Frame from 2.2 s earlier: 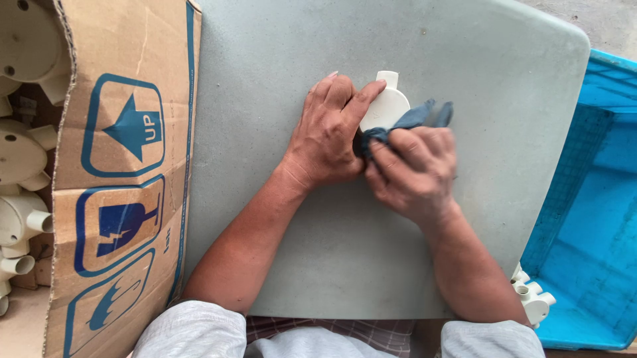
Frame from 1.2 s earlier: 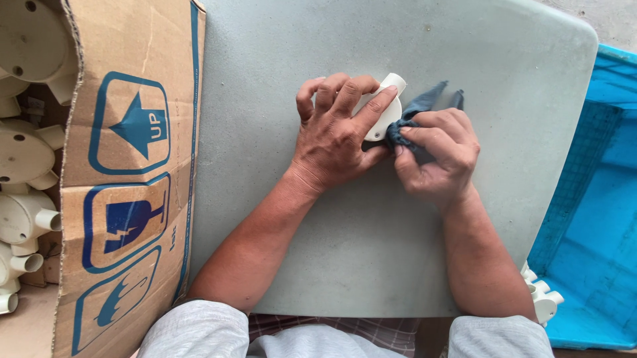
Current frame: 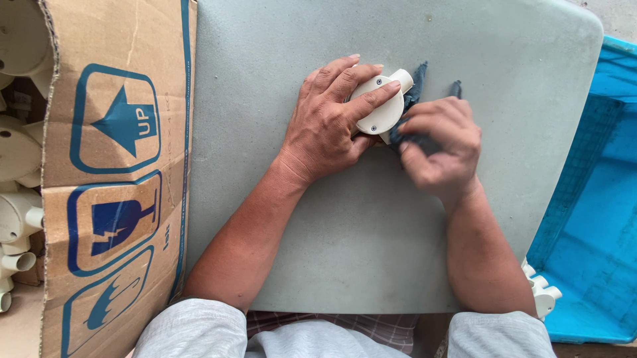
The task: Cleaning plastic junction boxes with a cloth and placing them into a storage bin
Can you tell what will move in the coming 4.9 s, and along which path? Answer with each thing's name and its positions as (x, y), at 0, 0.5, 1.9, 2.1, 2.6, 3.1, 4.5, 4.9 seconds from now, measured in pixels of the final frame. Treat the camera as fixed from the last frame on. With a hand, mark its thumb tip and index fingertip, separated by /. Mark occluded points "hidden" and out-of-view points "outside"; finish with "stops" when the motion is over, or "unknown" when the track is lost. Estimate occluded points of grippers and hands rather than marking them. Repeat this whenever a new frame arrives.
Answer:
dark blue cloth: (418, 117) (423, 106) (424, 102) (419, 106) (423, 104) (429, 102) (410, 122) (422, 109)
left hand: (381, 135)/(395, 86) (372, 131)/(397, 92) (372, 129)/(392, 71) (365, 129)/(394, 76) (369, 137)/(399, 81) (384, 136)/(402, 96) (374, 134)/(390, 119) (373, 131)/(400, 101)
right hand: (403, 142)/(401, 134) (408, 131)/(406, 125) (410, 132)/(404, 134) (400, 138)/(397, 137) (402, 131)/(405, 120) (406, 119)/(405, 118) (401, 147)/(395, 141) (391, 145)/(389, 142)

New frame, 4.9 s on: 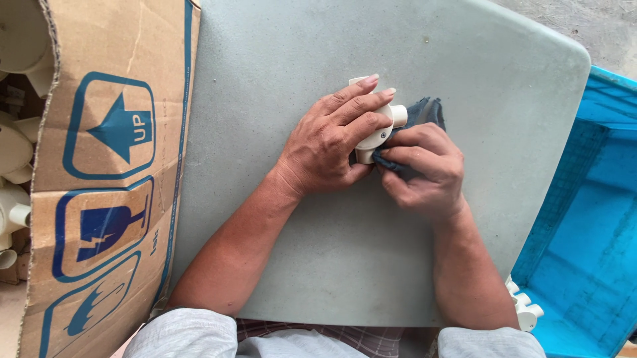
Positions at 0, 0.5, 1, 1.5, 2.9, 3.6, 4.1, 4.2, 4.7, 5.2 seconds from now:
dark blue cloth: (416, 127) (441, 130) (424, 136) (428, 128) (432, 134) (416, 129) (416, 134) (418, 130) (414, 135) (407, 146)
left hand: (367, 145)/(394, 118) (363, 157)/(391, 131) (369, 155)/(384, 143) (385, 142)/(378, 145) (358, 155)/(384, 142) (369, 145)/(391, 124) (365, 138)/(395, 120) (364, 132)/(394, 121) (372, 126)/(394, 120) (370, 143)/(391, 125)
right hand: (384, 160)/(382, 157) (436, 132)/(446, 130) (415, 157)/(421, 144) (421, 143)/(421, 126) (427, 147)/(433, 138) (401, 156)/(390, 152) (389, 159)/(391, 151) (390, 158)/(387, 157) (374, 175)/(371, 170) (393, 164)/(396, 160)

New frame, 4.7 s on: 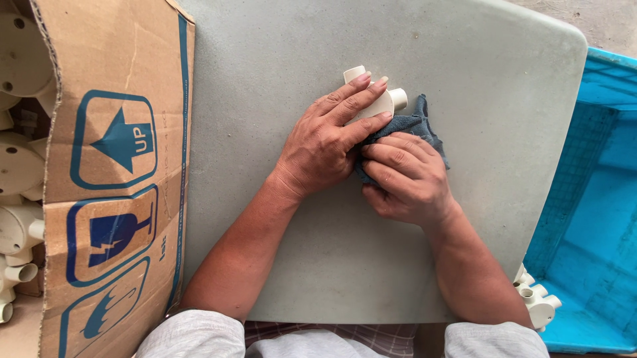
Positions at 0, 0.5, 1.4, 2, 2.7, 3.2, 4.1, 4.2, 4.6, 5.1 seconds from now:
white four-way plastic junction box: (367, 108) (367, 110) (369, 112) (369, 113) (363, 129) (366, 142) (364, 140) (363, 138) (357, 133) (354, 144)
dark blue cloth: (406, 129) (401, 142) (398, 143) (408, 135) (421, 119) (418, 131) (401, 126) (404, 122) (407, 104) (411, 118)
left hand: (365, 124)/(387, 116) (365, 141)/(384, 122) (362, 139)/(387, 113) (362, 147)/(382, 120) (359, 175)/(380, 102) (349, 182)/(391, 124) (369, 172)/(386, 118) (367, 170)/(383, 118) (361, 163)/(375, 110) (366, 177)/(378, 114)
right hand: (369, 171)/(367, 167) (389, 160)/(392, 156) (388, 158)/(391, 155) (390, 144)/(400, 118) (402, 139)/(412, 126) (405, 158)/(400, 152) (394, 146)/(395, 142) (400, 142)/(399, 135) (368, 167)/(382, 134) (359, 170)/(371, 123)

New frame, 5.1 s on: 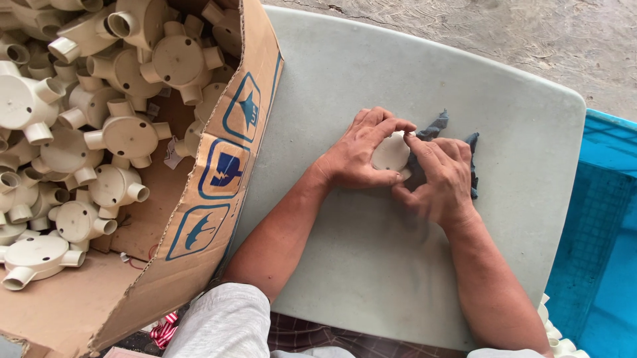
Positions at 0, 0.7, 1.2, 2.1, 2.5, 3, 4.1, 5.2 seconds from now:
white four-way plastic junction box: (391, 154) (379, 172) (377, 174) (323, 260) (325, 347) outside outside (556, 340)
left hand: (399, 181)/(413, 131) (395, 201)/(402, 138) (392, 206)/(397, 139) (313, 315)/(292, 233) outside/(291, 324) outside outside (525, 341)/(573, 326)
right hand: (393, 178)/(407, 137) (384, 192)/(387, 150) (381, 191)/(390, 153) (335, 285)/(334, 246) outside/(341, 344) outside outside outside/(598, 337)

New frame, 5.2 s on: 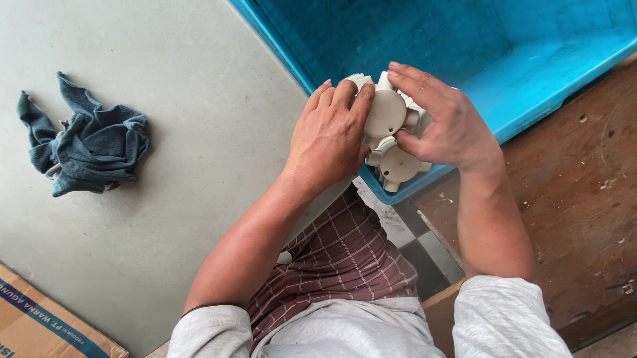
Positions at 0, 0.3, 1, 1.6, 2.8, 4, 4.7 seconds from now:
white four-way plastic junction box: (382, 111) (375, 113) (373, 116) (367, 115) stops
left hand: (363, 143)/(371, 87) (370, 146)/(362, 86) (362, 134)/(361, 89) (330, 168)/(329, 131) outside outside outside
right hand: (396, 129)/(389, 75) (393, 127)/(376, 77) (389, 135)/(379, 84) (365, 167)/(357, 119) outside outside outside

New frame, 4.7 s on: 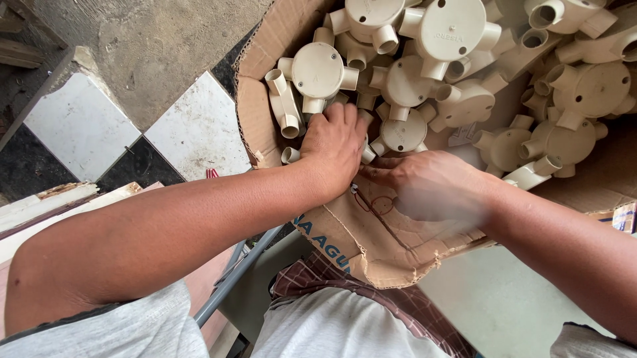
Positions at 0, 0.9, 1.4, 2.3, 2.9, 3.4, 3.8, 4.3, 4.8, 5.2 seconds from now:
dark blue cloth: (630, 275) (630, 275) (630, 275) (630, 275) (609, 291) outside (577, 326) (577, 329) (574, 325) (577, 321)
white plastic junction box with two lid holes: (348, 147) (435, 175) outside (557, 319) (560, 309) (558, 314) (558, 314) (559, 311) (548, 306) (556, 308)
left hand: (358, 144)/(354, 118) (415, 204)/(438, 134) outside (516, 329)/(573, 301) (518, 309)/(571, 290) (520, 318)/(569, 295) (522, 320)/(567, 296) (520, 316)/(581, 296) (517, 319)/(564, 291) (517, 320)/(563, 294)
right hand: (404, 199)/(396, 195) (471, 268)/(456, 209) outside (563, 351)/(583, 340) (592, 315)/(602, 309) outside (554, 327)/(570, 329) (550, 321)/(564, 318) (563, 323)/(575, 316) (567, 313)/(578, 311)

